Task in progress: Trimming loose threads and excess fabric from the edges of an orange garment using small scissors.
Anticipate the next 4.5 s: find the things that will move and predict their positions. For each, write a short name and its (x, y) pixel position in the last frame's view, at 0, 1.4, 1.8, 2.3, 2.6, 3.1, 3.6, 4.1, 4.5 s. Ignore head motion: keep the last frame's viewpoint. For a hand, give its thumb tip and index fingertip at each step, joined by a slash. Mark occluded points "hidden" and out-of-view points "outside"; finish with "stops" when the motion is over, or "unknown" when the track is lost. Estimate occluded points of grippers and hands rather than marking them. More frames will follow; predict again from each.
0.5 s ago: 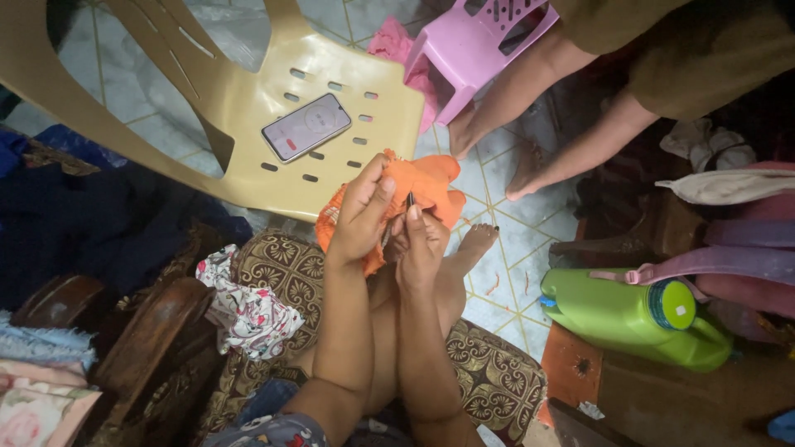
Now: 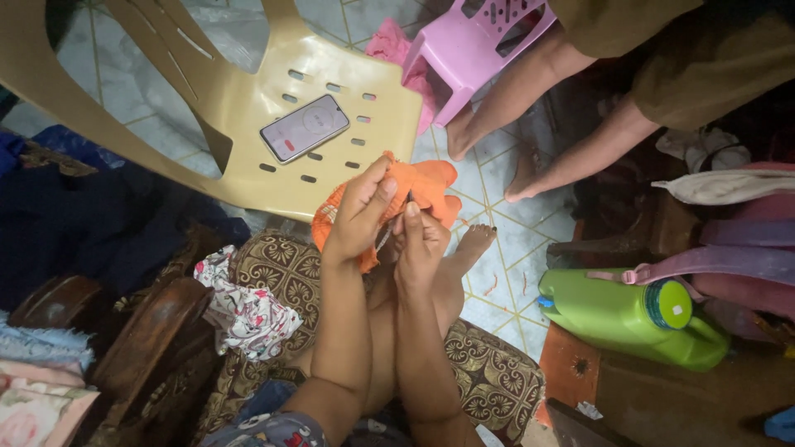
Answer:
orange garment: (391, 201) (356, 201) (372, 194) (380, 190) (381, 190) (392, 194) stops
small pink thread scissors: (410, 211) (446, 211) (450, 225) (403, 210) (407, 207) stops
left hand: (390, 185)/(402, 167) (404, 203)/(393, 197) (394, 172)/(395, 162) (392, 179)/(394, 152) (400, 171)/(405, 165) (405, 175)/(409, 180) (405, 187)/(406, 153) (402, 180)/(402, 188) (403, 188)/(408, 162)
right hand: (417, 207)/(395, 234) (423, 193)/(425, 194) (482, 219)/(430, 216) (424, 202)/(393, 227) (425, 202)/(396, 227) (422, 203)/(399, 225) (424, 203)/(403, 230) (422, 205)/(396, 228) (423, 206)/(400, 233)

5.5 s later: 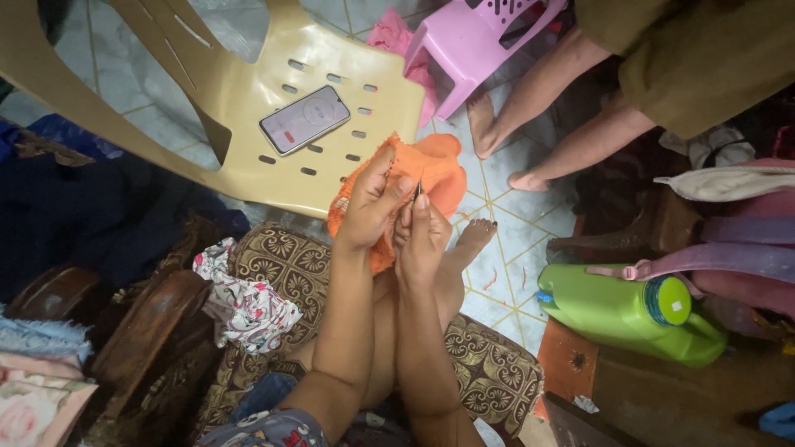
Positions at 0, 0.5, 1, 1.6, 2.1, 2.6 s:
small pink thread scissors: (416, 204) (417, 203) (419, 203) (419, 202) (474, 208) (451, 204)
left hand: (408, 177)/(418, 163) (409, 178)/(417, 164) (410, 181)/(417, 169) (411, 181)/(415, 170) (440, 190)/(427, 196) (423, 192)/(414, 190)
right hand: (429, 198)/(403, 225) (432, 198)/(403, 223) (434, 198)/(404, 224) (436, 197)/(403, 225) (470, 201)/(455, 190) (428, 197)/(435, 192)

